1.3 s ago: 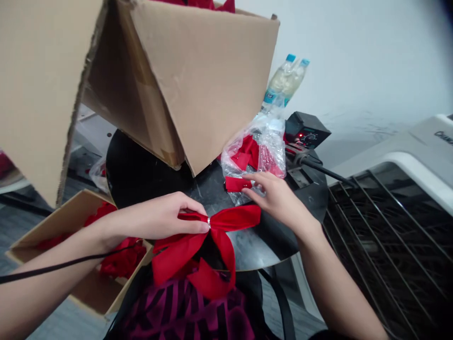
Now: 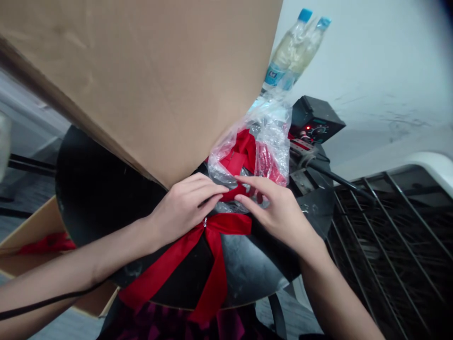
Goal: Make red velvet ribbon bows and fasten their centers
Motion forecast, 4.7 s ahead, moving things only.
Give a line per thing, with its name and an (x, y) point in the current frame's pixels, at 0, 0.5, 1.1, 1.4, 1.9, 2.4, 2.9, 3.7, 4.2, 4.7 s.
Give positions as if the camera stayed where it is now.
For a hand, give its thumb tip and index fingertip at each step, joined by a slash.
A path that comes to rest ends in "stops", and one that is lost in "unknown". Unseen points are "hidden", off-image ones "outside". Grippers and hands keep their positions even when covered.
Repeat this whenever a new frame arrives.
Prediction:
red velvet ribbon bow: (207, 231) (207, 231) (207, 231) (207, 231) (207, 231) (209, 266) (210, 287) (217, 257) (223, 256) (227, 250)
short red velvet strip: (234, 192) (243, 173) (228, 191) (234, 196) (231, 200) (319, 247) (224, 275) (220, 254) (225, 255) (226, 246)
short red velvet strip: (231, 195) (222, 205) stops
left hand: (220, 197)/(231, 191) (222, 191)/(222, 178) (224, 203)/(228, 193) (222, 199)/(224, 188) (219, 206)/(221, 186) (205, 241)/(215, 247) (198, 253)/(213, 270) (217, 264)/(206, 250) (228, 267)/(214, 245) (221, 252)/(211, 237)
right hand: (237, 198)/(232, 179) (249, 176)/(247, 172) (237, 204)/(242, 200) (234, 206)/(239, 173) (236, 202)/(236, 201) (311, 261)/(305, 261) (227, 283)/(231, 279) (223, 262)/(224, 260) (229, 259)/(231, 254) (227, 256)/(236, 258)

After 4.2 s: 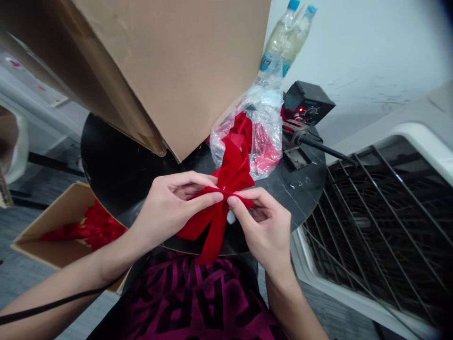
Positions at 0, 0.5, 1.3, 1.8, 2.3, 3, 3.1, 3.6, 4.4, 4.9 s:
red velvet ribbon bow: (225, 195) (228, 193) (229, 197) (230, 191) (222, 208) (211, 190) (212, 194) (213, 205) (208, 208) (205, 211)
short red velvet strip: (226, 196) (227, 192) (228, 200) (229, 195) (228, 195) (226, 195) (227, 200) (218, 215) (213, 206) (210, 207)
left hand: (228, 199)/(217, 189) (223, 193)/(215, 185) (225, 205)/(219, 192) (224, 203)/(222, 177) (227, 203)/(220, 208) (215, 188)/(214, 185) (217, 192)/(214, 190) (216, 204)/(200, 202) (222, 214)/(209, 206) (213, 215)/(215, 213)
right hand: (229, 199)/(231, 199) (228, 197)/(235, 201) (228, 203)/(240, 204) (228, 199)/(237, 199) (243, 216)/(229, 205) (258, 288)/(256, 271) (252, 257)/(253, 236) (261, 199)/(256, 197) (232, 214)/(213, 212) (218, 209)/(214, 205)

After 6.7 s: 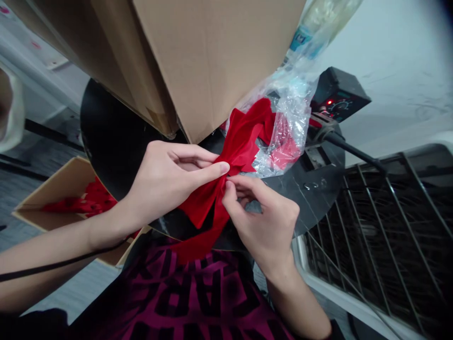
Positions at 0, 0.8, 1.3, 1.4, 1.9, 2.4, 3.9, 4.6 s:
red velvet ribbon bow: (223, 179) (245, 177) (241, 169) (239, 170) (235, 176) (233, 178) stops
short red velvet strip: (226, 177) (252, 174) (245, 165) (242, 165) (237, 169) (235, 170) stops
black soldering iron: (347, 147) (349, 146) (389, 150) (383, 153) (318, 184) (306, 167) (292, 169) (293, 167)
left hand: (230, 167)/(225, 160) (253, 176)/(258, 172) (244, 165)/(250, 160) (241, 166)/(247, 161) (235, 172)/(240, 165) (234, 173)/(241, 166) stops
right hand: (229, 184)/(223, 183) (328, 144)/(336, 139) (388, 144)/(381, 147) unknown

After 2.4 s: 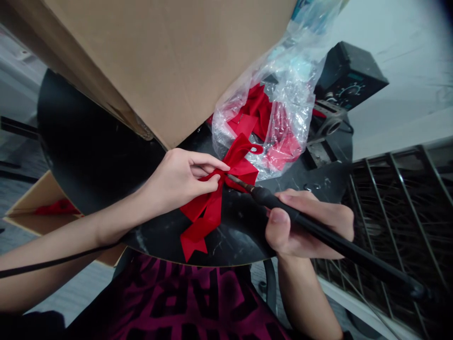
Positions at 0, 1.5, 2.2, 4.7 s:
black soldering iron: (304, 222) (290, 212) (292, 225) outside
right hand: (275, 203)/(274, 198) (262, 197)/(267, 194) (262, 205)/(266, 204) (452, 178)/outside

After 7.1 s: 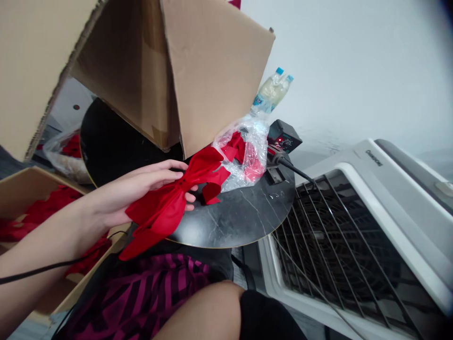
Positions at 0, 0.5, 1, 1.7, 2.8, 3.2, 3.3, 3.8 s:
red velvet ribbon bow: hidden (180, 176) (185, 175) (24, 194) (89, 201) (90, 200) (91, 200) (94, 200)
short red velvet strip: hidden (181, 172) (187, 173) hidden (90, 202) (90, 201) stops

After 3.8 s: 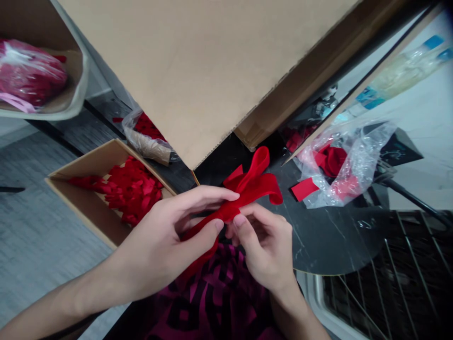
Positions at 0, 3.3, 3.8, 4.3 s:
bunch of red velvet bows: hidden hidden (308, 203) (297, 194)

